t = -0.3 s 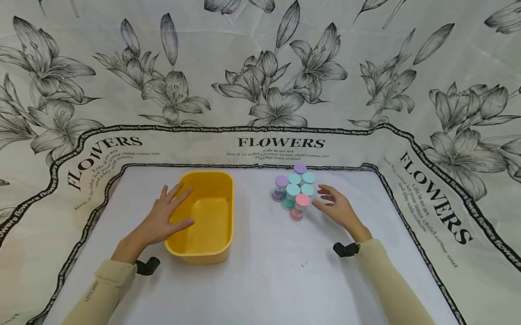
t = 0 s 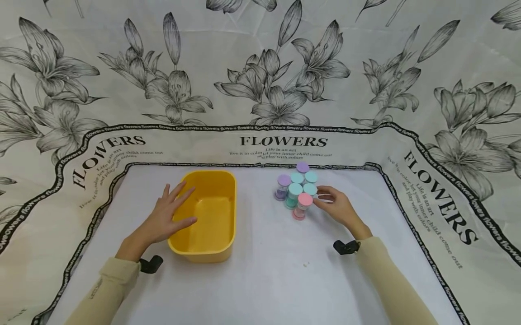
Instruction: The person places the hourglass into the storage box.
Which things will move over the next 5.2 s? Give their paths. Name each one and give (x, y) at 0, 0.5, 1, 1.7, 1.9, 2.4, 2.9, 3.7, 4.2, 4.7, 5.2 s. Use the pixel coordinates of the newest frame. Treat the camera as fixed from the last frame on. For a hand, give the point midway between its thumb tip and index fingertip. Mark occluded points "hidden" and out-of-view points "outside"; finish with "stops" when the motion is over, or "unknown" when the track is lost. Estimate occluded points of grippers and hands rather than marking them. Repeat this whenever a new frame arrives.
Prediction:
teal hourglass: (309, 192) (309, 192) (312, 194) (331, 173) (327, 162) (287, 154) (251, 155) (221, 175) (213, 185) (208, 191) (206, 193)
right hand: (321, 193) (319, 191) (321, 191) (341, 167) (336, 156) (297, 149) (260, 150) (228, 169) (220, 179) (216, 185) (213, 188)

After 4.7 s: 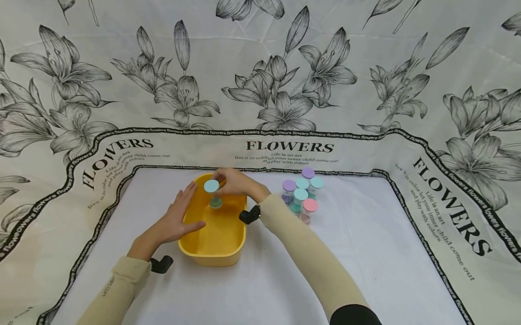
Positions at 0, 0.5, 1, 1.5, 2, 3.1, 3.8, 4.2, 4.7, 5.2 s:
right hand: (221, 188) (218, 191) (218, 195) (219, 196) (219, 195) (259, 166) (321, 199) (318, 206) stops

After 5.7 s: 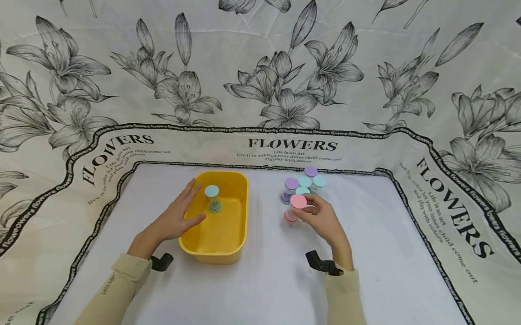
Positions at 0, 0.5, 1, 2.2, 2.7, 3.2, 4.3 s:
pink hourglass: (295, 209) (263, 192) (246, 190) (224, 186) (224, 190) (222, 195) (224, 198)
right hand: (303, 204) (271, 189) (257, 184) (233, 180) (233, 186) (231, 191) (232, 192)

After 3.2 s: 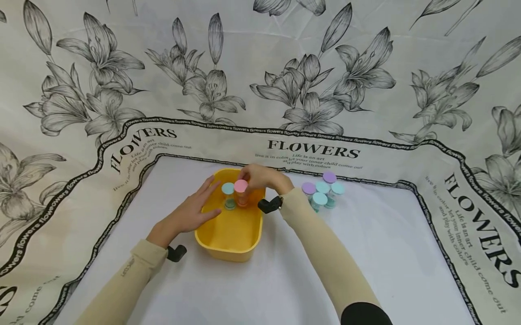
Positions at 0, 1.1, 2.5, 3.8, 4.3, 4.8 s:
right hand: (249, 190) (249, 191) (296, 172) (334, 203) (330, 206) (326, 203)

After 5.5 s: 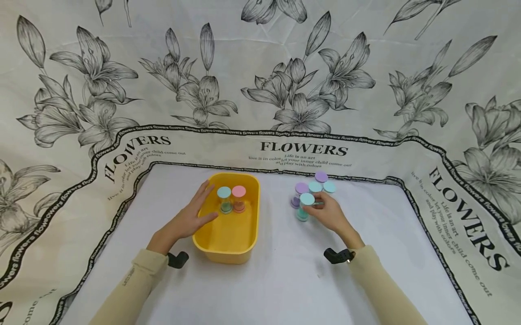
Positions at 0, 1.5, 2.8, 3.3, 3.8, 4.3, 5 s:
teal hourglass: (304, 207) (249, 173) (226, 207) (223, 212) stops
right hand: (314, 200) (257, 169) (234, 203) (230, 206) (230, 207) (232, 204) (270, 151)

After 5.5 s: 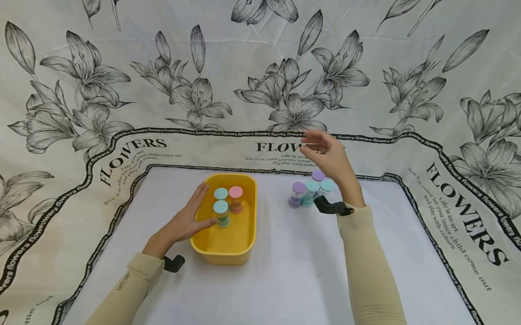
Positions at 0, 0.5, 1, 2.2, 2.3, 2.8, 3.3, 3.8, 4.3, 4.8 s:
teal hourglass: (324, 190) (324, 190) (324, 190) (322, 193) (322, 192) (307, 182) (274, 170) (242, 173) (228, 179) (225, 188)
right hand: (310, 141) (335, 166) (336, 184) (336, 183) (335, 182) (324, 174) (296, 168) (261, 170) (244, 176) (239, 184)

